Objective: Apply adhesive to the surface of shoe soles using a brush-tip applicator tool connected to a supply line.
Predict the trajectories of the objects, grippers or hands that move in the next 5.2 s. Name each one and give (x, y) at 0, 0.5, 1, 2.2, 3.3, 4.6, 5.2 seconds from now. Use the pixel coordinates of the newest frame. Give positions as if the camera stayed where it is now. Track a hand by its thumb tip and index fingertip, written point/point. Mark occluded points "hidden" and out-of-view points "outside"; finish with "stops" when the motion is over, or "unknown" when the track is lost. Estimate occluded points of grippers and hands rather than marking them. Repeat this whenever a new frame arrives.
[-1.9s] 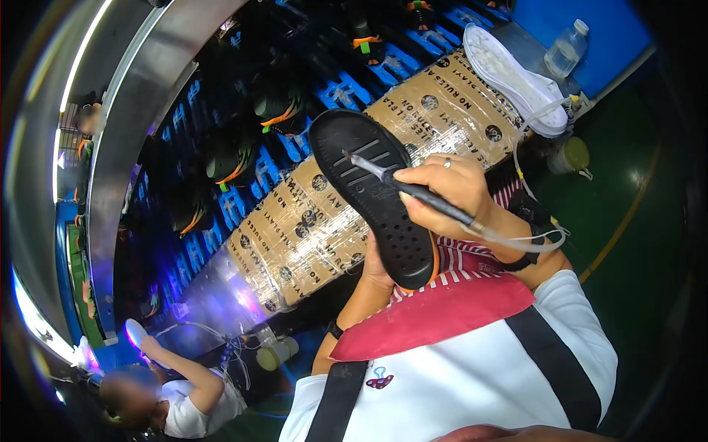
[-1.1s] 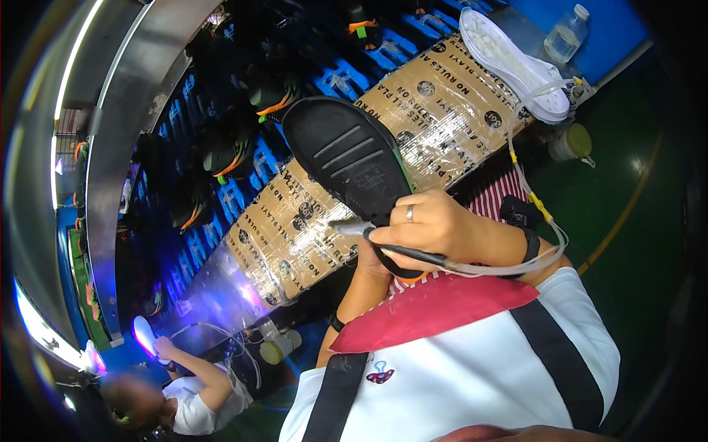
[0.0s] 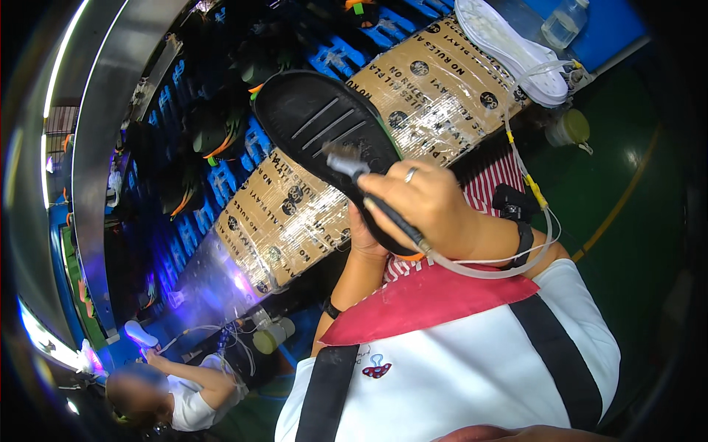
black shoe sole with orange and green trim: (337, 152) (318, 154) (295, 167) (377, 137) (384, 150) (364, 185) hidden
brush-tip glue applicator with supply tube: (382, 204) (386, 240) (394, 248) (403, 242) (415, 240) (426, 159) (403, 154)
left hand: (347, 203)/(376, 171) (331, 204)/(372, 166) (299, 194)/(337, 159) (328, 178)/(354, 161) (345, 165)/(366, 169) (330, 214)/(391, 188) unknown
right hand: (380, 202)/(375, 181) (380, 242)/(368, 226) (386, 262)/(371, 243) (402, 253)/(389, 241) (414, 254)/(401, 242) (406, 169)/(403, 153) (382, 155)/(388, 140)

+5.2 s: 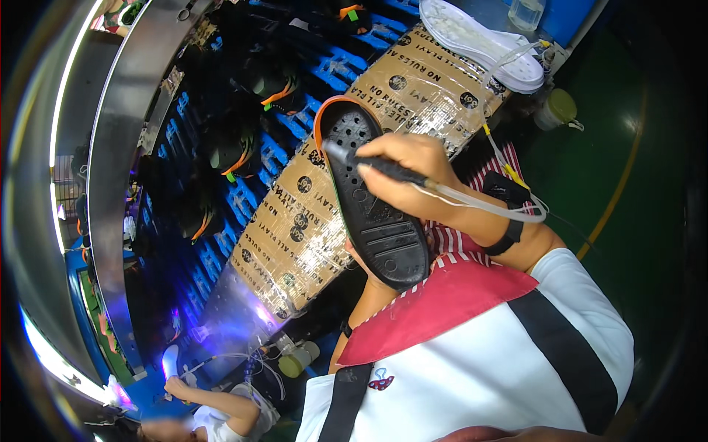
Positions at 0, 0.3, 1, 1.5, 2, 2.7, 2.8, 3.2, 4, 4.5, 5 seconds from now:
black shoe sole with orange and green trim: hidden hidden hidden (332, 175) (298, 180) (293, 183) (302, 179) (370, 173) (387, 217) (370, 219) (366, 223)
brush-tip glue applicator with supply tube: (385, 168) (365, 192) (379, 184) (369, 235) (384, 254) (390, 260) (389, 263) (399, 273) (412, 274) (404, 259) (414, 166)
right hand: (366, 173)/(368, 159) (358, 190)/(357, 177) (366, 192)/(363, 175) (366, 239)/(359, 225) (379, 269)/(363, 253) (391, 281)/(373, 266) (391, 276)/(375, 263) (400, 283)/(383, 274) (411, 278)/(394, 277) (406, 272)/(393, 265) (411, 170)/(405, 161)

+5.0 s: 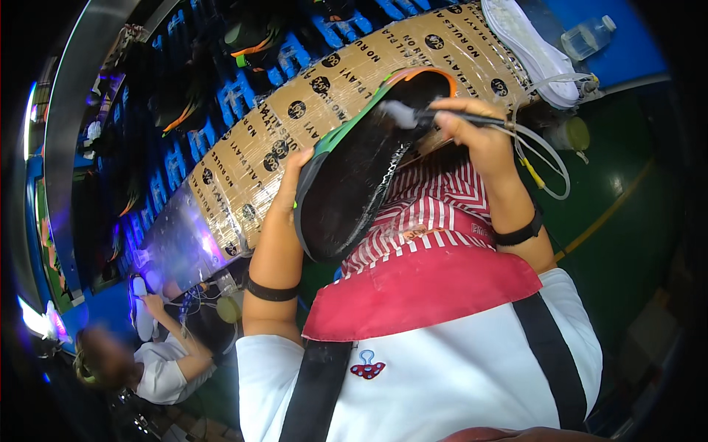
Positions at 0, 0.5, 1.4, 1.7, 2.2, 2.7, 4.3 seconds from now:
black shoe sole with orange and green trim: (363, 160) (342, 133) (208, 32) hidden hidden hidden hidden
brush-tip glue applicator with supply tube: (442, 116) (398, 169) (466, 83) (464, 86) (467, 88) (473, 90) (485, 87)
left hand: (311, 145)/(344, 142) (284, 134)/(332, 117) (94, 218)/(79, 155) unknown
right hand: (438, 119)/(434, 109) (392, 173)/(390, 153) (467, 78)/(460, 74) (464, 84)/(458, 78) (469, 87)/(461, 80) (480, 90)/(471, 81) (498, 82)/(490, 78)

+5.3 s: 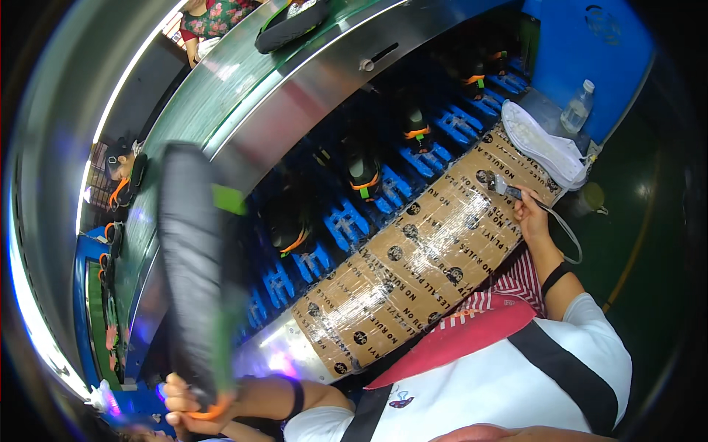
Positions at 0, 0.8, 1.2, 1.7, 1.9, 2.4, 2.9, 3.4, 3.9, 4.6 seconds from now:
black shoe sole with orange and green trim: (201, 276) (409, 257) (411, 259) (426, 260) (440, 257) (443, 253) (448, 257) (453, 262) (443, 264) (437, 255)
brush-tip glue applicator with supply tube: (515, 193) (514, 190) (516, 202) (521, 217) (522, 217) (525, 234) (520, 244) (495, 251) (488, 271) (490, 291)
left hand: (178, 415)/(189, 413) (387, 297)/(370, 287) (403, 291)/(398, 292) (418, 283)/(443, 262) (431, 279)/(456, 261) (429, 272)/(464, 258) (435, 276)/(473, 262) (449, 284)/(470, 265) (440, 286)/(466, 265) (436, 282)/(465, 265)
right hand: (524, 191)/(516, 186) (523, 188)/(512, 184) (527, 200)/(515, 194) (528, 217)/(521, 208) (530, 218)/(522, 210) (530, 234)/(521, 222) (522, 246)/(514, 236) (488, 254)/(489, 241) (484, 281)/(485, 266) (488, 293)/(487, 282)

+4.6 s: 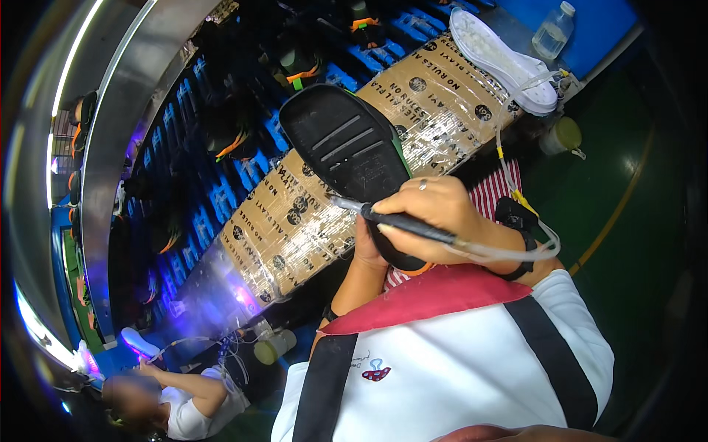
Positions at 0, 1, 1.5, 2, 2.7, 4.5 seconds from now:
black shoe sole with orange and green trim: (360, 171) (331, 165) (316, 165) (295, 168) (353, 148) (339, 183)
brush-tip glue applicator with supply tube: (396, 220) (400, 210) (397, 234) (410, 235) (407, 239) (440, 178)
left hand: (355, 202)/(396, 185) (328, 202)/(363, 175) (316, 199)/(352, 164) (290, 204)/(336, 161) (321, 193)/(350, 167) (288, 199)/(334, 165)
right hand: (394, 222)/(391, 206) (396, 222)/(393, 202) (391, 246)/(384, 226) (402, 254)/(389, 236) (406, 259)/(391, 241) (446, 192)/(438, 170)

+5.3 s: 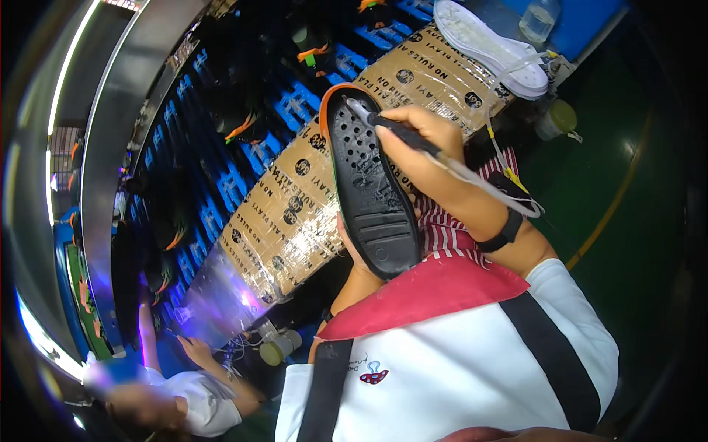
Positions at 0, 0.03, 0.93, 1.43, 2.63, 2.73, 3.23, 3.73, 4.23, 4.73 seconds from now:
black shoe sole with orange and green trim: (368, 182) (372, 181) (372, 188) (351, 176) (289, 156) (294, 152) (293, 148) (345, 138) (395, 170) (382, 186)
brush-tip glue applicator with supply tube: (393, 128) (393, 127) (385, 160) (378, 176) (394, 211) (392, 220) (400, 239) (402, 234) (397, 246) (411, 245)
left hand: (334, 212)/(386, 187) (335, 210)/(388, 186) (336, 202)/(390, 178) (321, 210)/(362, 173) (277, 208)/(309, 155) (278, 204)/(307, 155) (264, 206)/(301, 147) (289, 175)/(321, 143) (344, 153)/(362, 158) (352, 158)/(371, 171)
right hand: (381, 132)/(385, 117) (380, 132)/(384, 119) (371, 166)/(375, 152) (370, 188)/(371, 173) (387, 228)/(380, 208) (387, 234)/(378, 215) (395, 253)/(382, 238) (403, 252)/(390, 239) (401, 255)/(391, 247) (411, 253)/(399, 246)

